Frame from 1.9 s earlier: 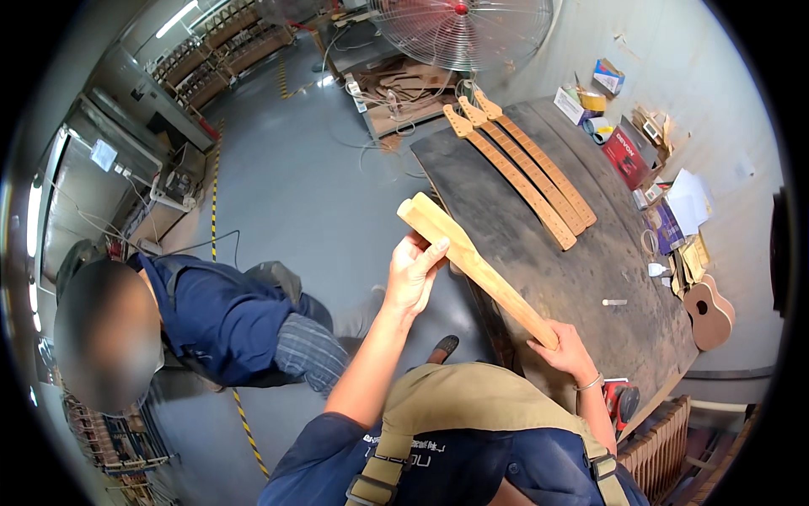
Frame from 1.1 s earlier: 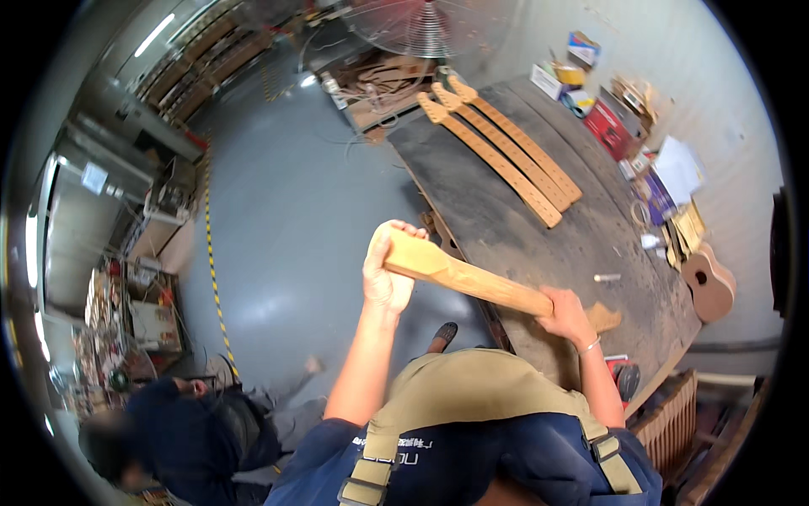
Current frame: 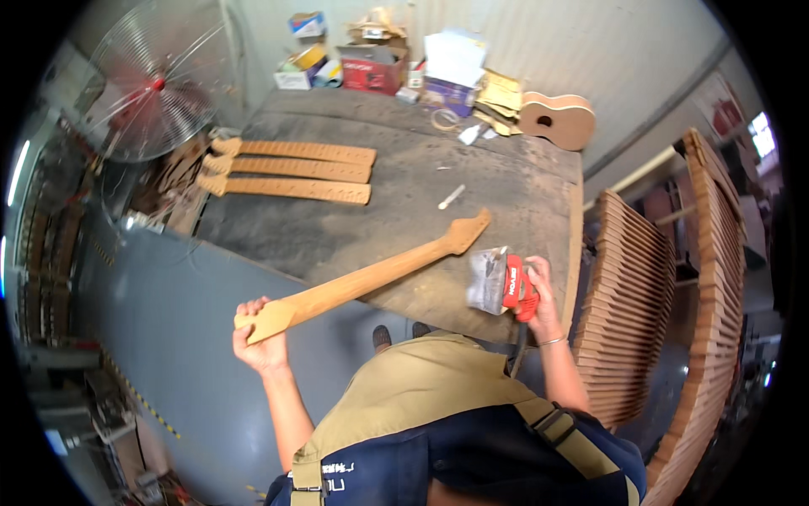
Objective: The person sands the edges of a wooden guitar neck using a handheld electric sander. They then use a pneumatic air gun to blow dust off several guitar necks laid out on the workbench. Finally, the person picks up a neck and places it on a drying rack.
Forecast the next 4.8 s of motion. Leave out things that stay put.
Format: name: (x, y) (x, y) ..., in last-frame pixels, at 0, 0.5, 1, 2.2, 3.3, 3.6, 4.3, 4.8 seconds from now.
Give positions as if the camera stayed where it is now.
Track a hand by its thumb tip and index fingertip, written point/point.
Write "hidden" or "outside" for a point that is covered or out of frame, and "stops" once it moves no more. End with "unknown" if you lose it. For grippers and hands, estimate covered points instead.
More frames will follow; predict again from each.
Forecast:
wooden guitar neck: (367, 280) (376, 269) (354, 231) (461, 217) stops
red electric palm sander: (508, 285) (497, 304) (506, 307) (474, 287) (471, 288) (478, 289) (487, 264) (463, 259)
left hand: (248, 328)/(242, 313) (240, 282)/(239, 262) (225, 234)/(232, 227) (479, 276)/(455, 265) (468, 272)/(455, 251) (466, 283)/(457, 269) (445, 195)/(467, 193) (500, 232)/(500, 225)
right hand: (529, 272)/(526, 259) (531, 292)/(512, 275) (534, 305)/(532, 293) (498, 272)/(502, 278) (468, 293)/(493, 285) (457, 304)/(499, 290) (507, 266)/(496, 263) (468, 262)/(480, 273)

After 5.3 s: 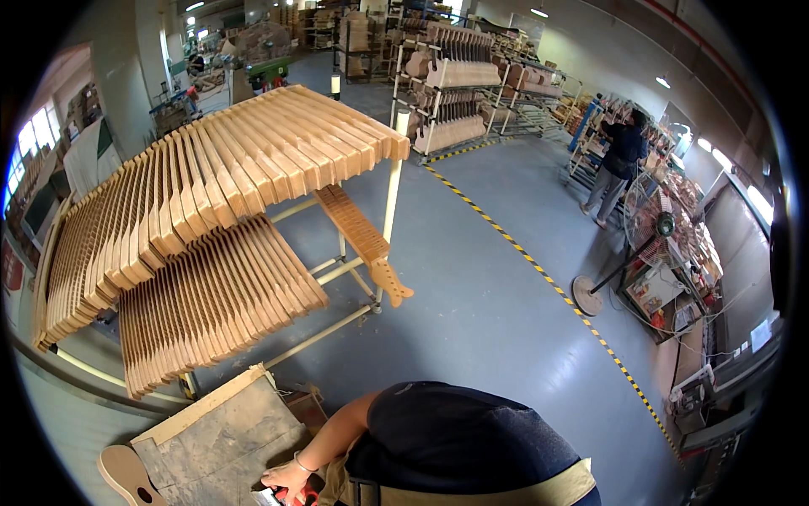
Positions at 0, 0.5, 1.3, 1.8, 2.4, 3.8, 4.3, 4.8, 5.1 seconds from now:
left hand: (270, 467)/(270, 473) (298, 504)/outside outside outside outside outside outside outside outside
right hand: outside/(270, 488) (291, 501)/(280, 485) outside outside outside outside (260, 490)/(260, 487) stops

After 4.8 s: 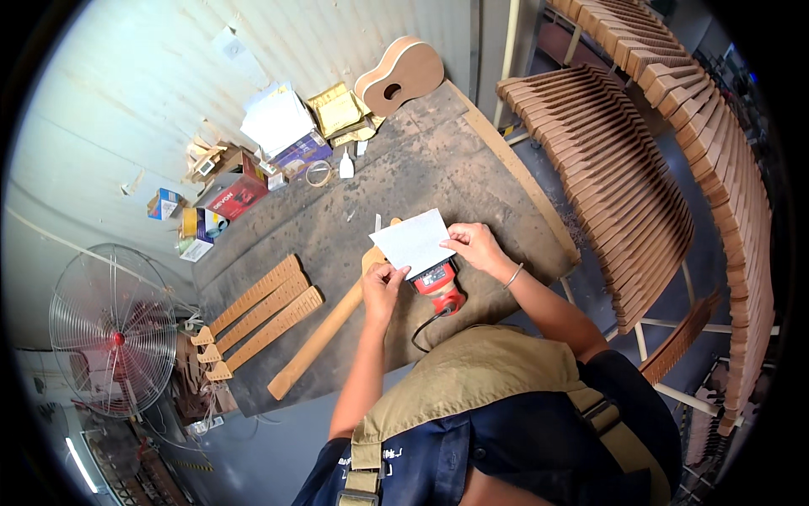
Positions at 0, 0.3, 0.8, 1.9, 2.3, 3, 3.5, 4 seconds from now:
white sandpaper sheet: (413, 244) (412, 243) (410, 237) (408, 239) (412, 241) (422, 248) (431, 259) (435, 264)
left hand: (406, 270)/(395, 279) (405, 272)/(397, 283) (405, 270)/(399, 282) (402, 274)/(395, 282) (397, 272)/(387, 258) (409, 282)/(428, 253) (426, 293)/(421, 249) (428, 276)/(432, 277)
right hand: (442, 244)/(447, 245) (442, 247)/(447, 246) (440, 246)/(447, 245) (436, 247)/(446, 250) (435, 247)/(445, 248) (477, 279)/(473, 291) (468, 282)/(451, 287) (460, 317)/(473, 287)

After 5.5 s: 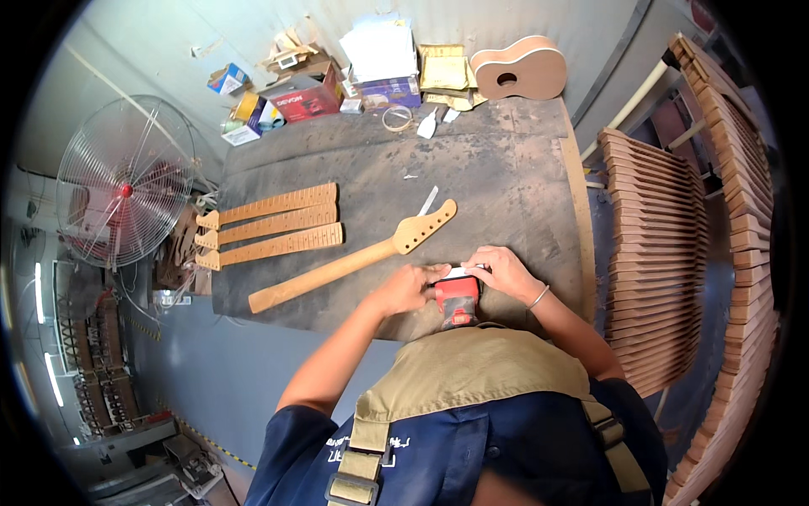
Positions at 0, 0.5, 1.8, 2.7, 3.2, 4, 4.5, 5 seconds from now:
wooden guitar neck: (353, 262) (353, 262) (360, 261) (297, 269) (318, 303) (296, 339) (290, 352) (303, 335)
red electric palm sander: (456, 297) (458, 299) (462, 289) (413, 289) (354, 314) (331, 326) (314, 318) (334, 315)
left hand: (437, 295)/(449, 270) (434, 300)/(450, 268) (283, 316)/(256, 289) (203, 306)/(193, 292) (252, 327)/(242, 310) (269, 366)/(247, 342) (273, 372)/(252, 351) (269, 364)/(250, 345)
right hand: (469, 272)/(470, 268) (481, 279)/(471, 266) (452, 309)/(484, 281) (438, 292)/(459, 250) (378, 325)/(357, 281) (354, 329)/(316, 299) (332, 319)/(292, 291) (347, 317)/(313, 287)

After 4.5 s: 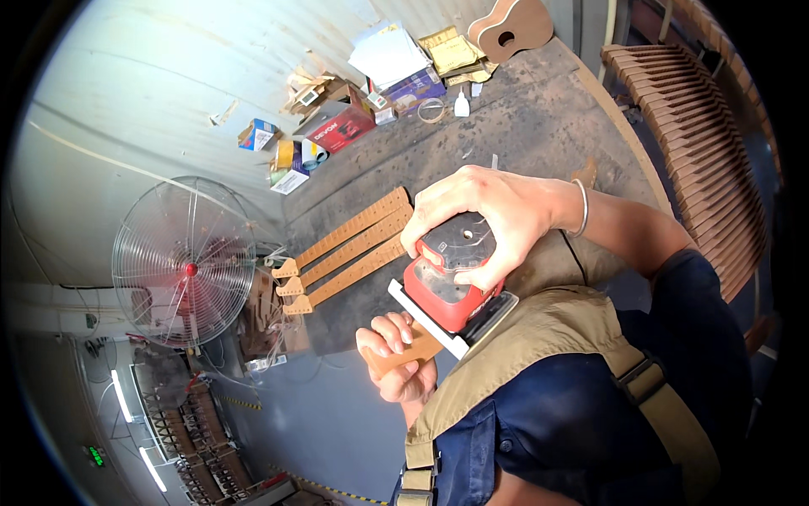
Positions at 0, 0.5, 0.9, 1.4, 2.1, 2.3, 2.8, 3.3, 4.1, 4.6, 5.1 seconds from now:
wooden guitar neck: (425, 343) (432, 322) (431, 341) (429, 328) (491, 247) (488, 247) (488, 248) (487, 251) (462, 255) (490, 214) (518, 252)
red electric palm sander: (453, 277) (468, 272) (461, 273) (462, 280) (455, 299) (446, 303) (457, 300) (450, 309) (496, 271) (636, 248) (631, 268)
left hand: (413, 368)/(386, 354) (406, 363)/(380, 350) (416, 371)/(386, 360) (408, 363)/(382, 352) (384, 327)/(361, 312) (383, 320)/(359, 304) (383, 315)/(357, 302) (387, 318)/(359, 305) (376, 318)/(349, 300) (557, 182)/(549, 187) (513, 307)/(515, 327)
right hand: (468, 275)/(423, 257) (479, 272)/(439, 251) (473, 273)/(431, 254) (473, 288)/(429, 259) (466, 326)/(448, 291) (463, 324)/(444, 294) (468, 331)/(450, 302) (468, 339)/(448, 313) (514, 304)/(497, 275) (636, 260)/(649, 234) (632, 279)/(643, 252)

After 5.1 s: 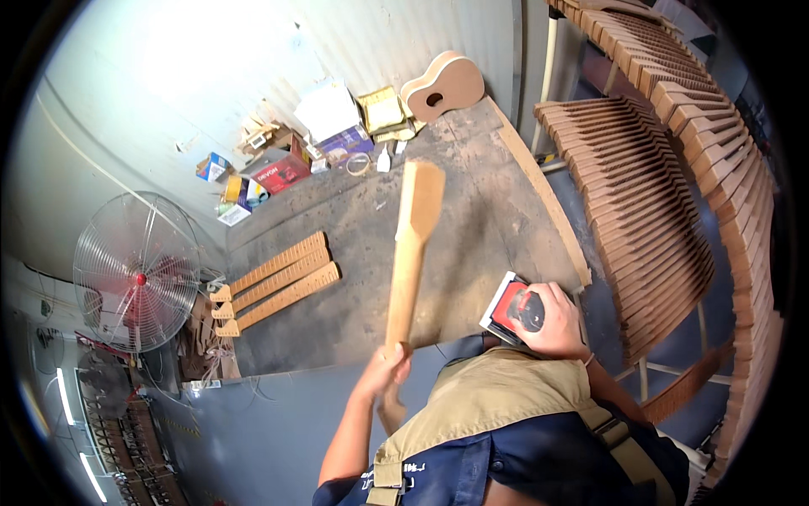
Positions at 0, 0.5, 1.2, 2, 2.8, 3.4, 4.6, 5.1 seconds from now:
wooden guitar neck: (403, 293) (433, 382) (440, 384) (434, 378) stops
red electric palm sander: (517, 310) (434, 367) (435, 366) (437, 353) (442, 347) (443, 348) (435, 361) (439, 343)
left hand: (398, 342)/(406, 362) (442, 401)/(437, 407) (441, 402)/(437, 403) (436, 400)/(429, 404) (436, 400)/(426, 407) (435, 399)/(427, 405) (438, 403)/(433, 405) (438, 406)/(434, 409)
right hand: (519, 321)/(529, 294) (437, 384)/(424, 359) (443, 379)/(434, 355) (441, 368)/(435, 347) (444, 363)/(438, 343) (445, 363)/(441, 344) (443, 377)/(430, 361) (444, 362)/(436, 341)

